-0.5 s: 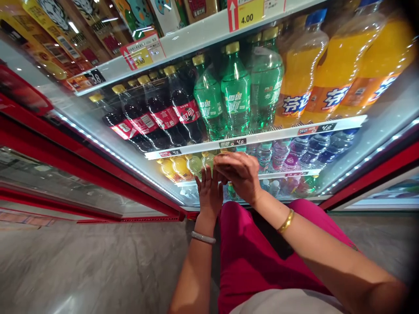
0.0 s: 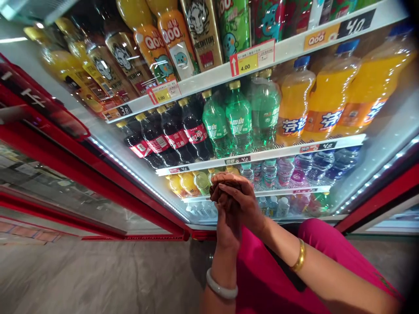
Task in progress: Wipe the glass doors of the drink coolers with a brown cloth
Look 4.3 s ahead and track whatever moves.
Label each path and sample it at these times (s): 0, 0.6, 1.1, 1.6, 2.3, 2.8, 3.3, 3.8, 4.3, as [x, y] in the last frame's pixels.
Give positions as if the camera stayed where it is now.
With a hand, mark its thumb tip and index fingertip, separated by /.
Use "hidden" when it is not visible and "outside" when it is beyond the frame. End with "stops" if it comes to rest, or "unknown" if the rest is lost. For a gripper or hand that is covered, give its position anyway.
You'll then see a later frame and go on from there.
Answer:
brown cloth: [224, 187] [232, 188] [228, 184] [243, 186] [247, 192] [249, 197] [244, 182] [238, 180] [229, 181]
left hand: [218, 202]/[229, 189] [224, 191]/[226, 174] [245, 187]/[238, 176] [244, 187]/[241, 175] [244, 195]/[246, 183] [246, 201]/[248, 188] [249, 188]/[249, 177] [240, 182]/[237, 171] [247, 190]/[245, 175]
right hand: [225, 199]/[220, 187] [251, 188]/[245, 174] [254, 183]/[249, 169] [257, 181]/[259, 165] [255, 180]/[255, 167] [258, 183]/[254, 171] [259, 184]/[255, 172] [270, 180]/[268, 168] [270, 181]/[274, 169]

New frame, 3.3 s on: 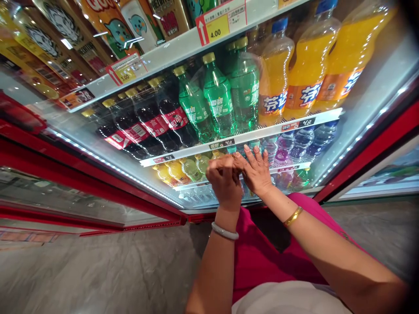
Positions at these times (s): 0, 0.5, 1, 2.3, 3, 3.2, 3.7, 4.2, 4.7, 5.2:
brown cloth: [227, 165] [220, 163] [213, 165] [239, 162] [242, 172] [224, 162] [242, 161] [242, 173] [245, 174] [245, 171]
left hand: [232, 170]/[231, 159] [222, 166]/[218, 155] [231, 173]/[227, 158] [241, 169]/[243, 157] [241, 176]/[245, 165] [229, 163]/[223, 154] [243, 167]/[243, 155] [241, 176]/[241, 163] [244, 176]/[244, 165] [244, 174]/[245, 163]
right hand: [243, 166]/[237, 154] [252, 161]/[248, 149] [253, 162]/[253, 149] [252, 165]/[250, 151] stops

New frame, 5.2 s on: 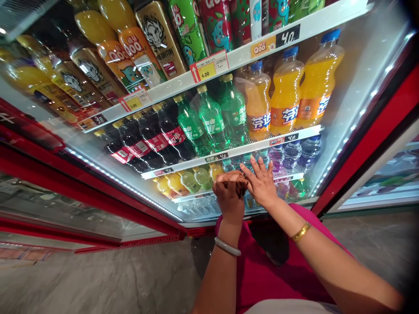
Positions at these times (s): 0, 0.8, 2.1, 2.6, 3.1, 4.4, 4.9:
brown cloth: [237, 182] [234, 183] [254, 170] [244, 174] [246, 172] [273, 164] [278, 167]
left hand: [237, 185]/[237, 175] [237, 187]/[237, 176] [250, 184]/[242, 164] [239, 186]/[226, 165] [239, 180]/[230, 159] [239, 173]/[233, 160] [240, 174]/[234, 160]
right hand: [245, 178]/[240, 165] [238, 201]/[238, 186] [253, 177]/[248, 166] [245, 178]/[238, 171] [248, 176]/[243, 168] [269, 168]/[270, 157] [274, 170]/[275, 159]

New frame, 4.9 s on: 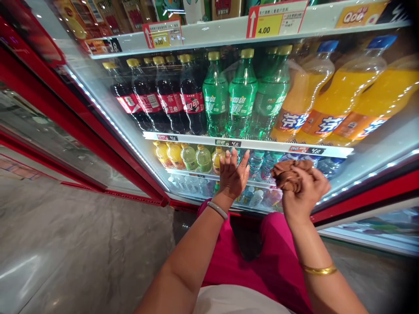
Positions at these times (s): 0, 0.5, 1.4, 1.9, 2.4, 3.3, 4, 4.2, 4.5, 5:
brown cloth: [291, 175] [270, 177] [269, 168] [280, 165] [291, 165] [263, 179] [264, 185] [291, 167] [260, 183] [267, 180]
left hand: [245, 168]/[247, 153] [245, 169]/[247, 153] [242, 171]/[246, 156] [242, 173]/[246, 160] [242, 176]/[247, 162] stops
right hand: [285, 177]/[292, 166] [274, 181]/[273, 170] [270, 176]/[269, 163] [277, 171]/[282, 159] [284, 172]/[291, 159] [270, 184]/[266, 174] [270, 188]/[267, 179] [284, 174]/[290, 162] [267, 187]/[263, 179] [271, 184]/[272, 175]

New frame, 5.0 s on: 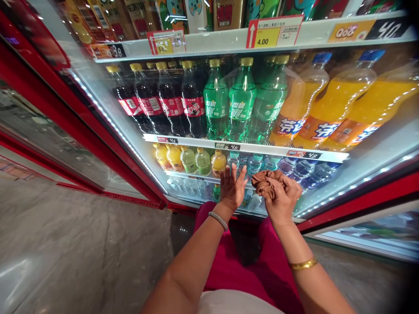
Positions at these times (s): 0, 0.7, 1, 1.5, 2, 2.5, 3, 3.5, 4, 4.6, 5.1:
brown cloth: [266, 184] [266, 189] [279, 172] [274, 180] [260, 192] [257, 190] [254, 187] [261, 179] [278, 163] [267, 167] [276, 168]
left hand: [242, 182]/[244, 168] [241, 182]/[244, 169] [241, 182]/[245, 169] [242, 183]/[244, 169] [240, 183]/[244, 170] [240, 184]/[245, 172] [239, 186]/[243, 174] [244, 181]/[251, 165] [247, 165]/[256, 145] [249, 166]/[252, 148] [248, 167]/[252, 147]
right hand: [269, 188]/[270, 179] [269, 193]/[267, 186] [276, 178]/[283, 165] [273, 184]/[275, 175] [265, 195]/[261, 188] [263, 195]/[258, 186] [261, 191]/[257, 182] [267, 186]/[264, 173] [278, 168]/[280, 155] [275, 172]/[276, 158] [279, 175]/[283, 161]

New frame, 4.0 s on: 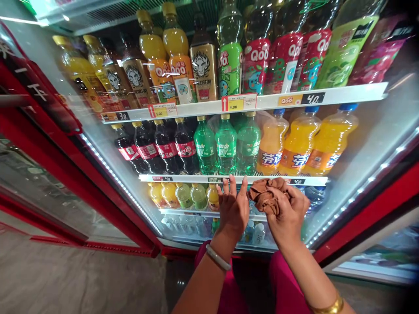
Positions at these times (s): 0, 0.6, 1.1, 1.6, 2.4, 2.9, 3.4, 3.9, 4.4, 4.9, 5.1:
brown cloth: [267, 195] [259, 200] [267, 199] [273, 198] [261, 199] [266, 202] [278, 193] [286, 185] [267, 188] [260, 194] [281, 195]
right hand: [269, 200]/[267, 188] [267, 204]/[264, 191] [272, 207]/[272, 193] [275, 207]/[278, 192] [259, 206]/[263, 190] [263, 209]/[266, 196] [279, 200]/[279, 185] [286, 196]/[288, 177] [272, 197]/[269, 182] [269, 201]/[264, 185] [282, 205]/[282, 188]

